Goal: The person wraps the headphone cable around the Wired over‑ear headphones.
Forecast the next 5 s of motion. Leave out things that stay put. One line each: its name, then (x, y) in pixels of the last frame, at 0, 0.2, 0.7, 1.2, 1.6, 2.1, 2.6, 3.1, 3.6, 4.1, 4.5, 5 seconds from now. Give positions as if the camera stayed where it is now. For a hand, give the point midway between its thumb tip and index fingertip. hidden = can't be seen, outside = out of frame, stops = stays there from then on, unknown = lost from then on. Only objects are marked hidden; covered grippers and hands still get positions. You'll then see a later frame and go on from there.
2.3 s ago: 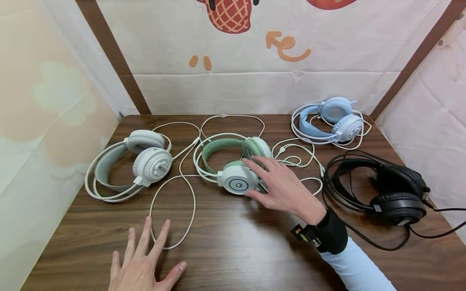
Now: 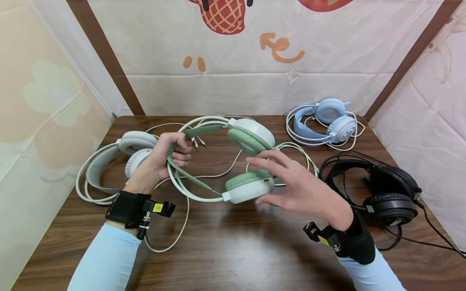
green and white wired headphones: (227, 159) (224, 160) (220, 163) (240, 196) (247, 181) (236, 131) (220, 122) (220, 123) (225, 137) (234, 157) (233, 167) (238, 176)
left hand: (174, 147) (168, 147) (166, 147) (191, 164) (189, 160) (178, 141) (166, 140) (165, 138) (172, 140) (192, 148) (191, 153) (196, 160)
right hand: (243, 182) (252, 179) (268, 168) (247, 185) (252, 135) (265, 143) (248, 166) (240, 181) (245, 178) (246, 179) (251, 174) (257, 165)

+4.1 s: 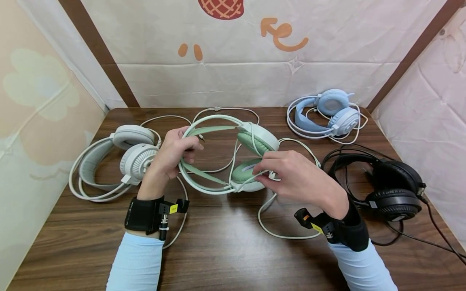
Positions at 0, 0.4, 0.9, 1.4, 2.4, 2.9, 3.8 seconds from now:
green and white wired headphones: (233, 155) (232, 165) (237, 175) (238, 184) (230, 182) (229, 175) (227, 133)
left hand: (189, 145) (187, 150) (193, 158) (195, 166) (175, 160) (171, 155) (154, 138)
right hand: (246, 178) (251, 173) (258, 164) (269, 149) (285, 127) (291, 123) (283, 128)

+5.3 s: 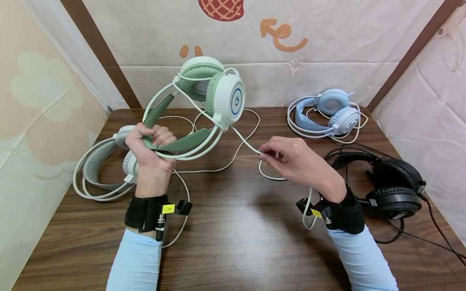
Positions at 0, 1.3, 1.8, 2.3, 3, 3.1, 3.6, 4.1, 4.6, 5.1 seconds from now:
green and white wired headphones: (204, 105) (217, 124) (230, 144) (234, 167) (238, 179) (237, 180) (237, 186) (238, 192) (236, 194) (238, 189)
left hand: (141, 137) (159, 133) (181, 137) (189, 154) (194, 161) (195, 162) (193, 168) (195, 171) (190, 173) (176, 161)
right hand: (252, 157) (249, 172) (251, 171) (259, 168) (267, 171) (269, 171) (278, 158) (284, 150) (291, 139) (305, 127)

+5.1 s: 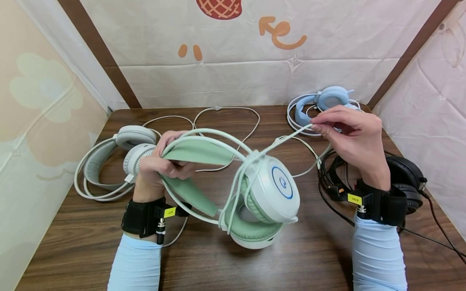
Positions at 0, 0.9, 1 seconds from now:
green and white wired headphones: (237, 188) (218, 117) (218, 114)
left hand: (174, 161) (149, 138) (148, 137)
right hand: (304, 125) (299, 126) (294, 129)

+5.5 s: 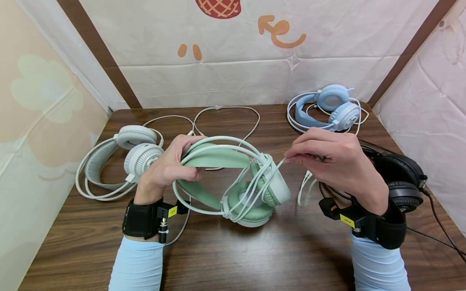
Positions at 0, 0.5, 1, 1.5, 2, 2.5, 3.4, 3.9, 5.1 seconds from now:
green and white wired headphones: (237, 181) (237, 188) (239, 193) (241, 189) (250, 171) (231, 131) (230, 122) (221, 122) (211, 129)
left hand: (196, 166) (195, 171) (201, 174) (181, 168) (169, 164) (150, 147) (156, 141) (152, 142) (146, 146)
right hand: (280, 159) (283, 154) (280, 150) (286, 141) (281, 138) (281, 149) (247, 177) (251, 176) (267, 182)

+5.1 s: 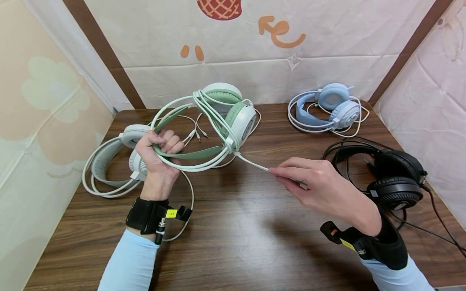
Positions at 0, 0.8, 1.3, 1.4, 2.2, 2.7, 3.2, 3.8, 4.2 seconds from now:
green and white wired headphones: (213, 126) (225, 141) (231, 148) (233, 149) (244, 157) (242, 160) (253, 166) (281, 147) (269, 130)
left hand: (150, 143) (167, 150) (175, 154) (177, 155) (188, 160) (190, 157) (206, 150) (162, 167) (167, 174)
right hand: (267, 177) (272, 155) (273, 143) (271, 142) (257, 156) (258, 170) (270, 176) (284, 156) (271, 137)

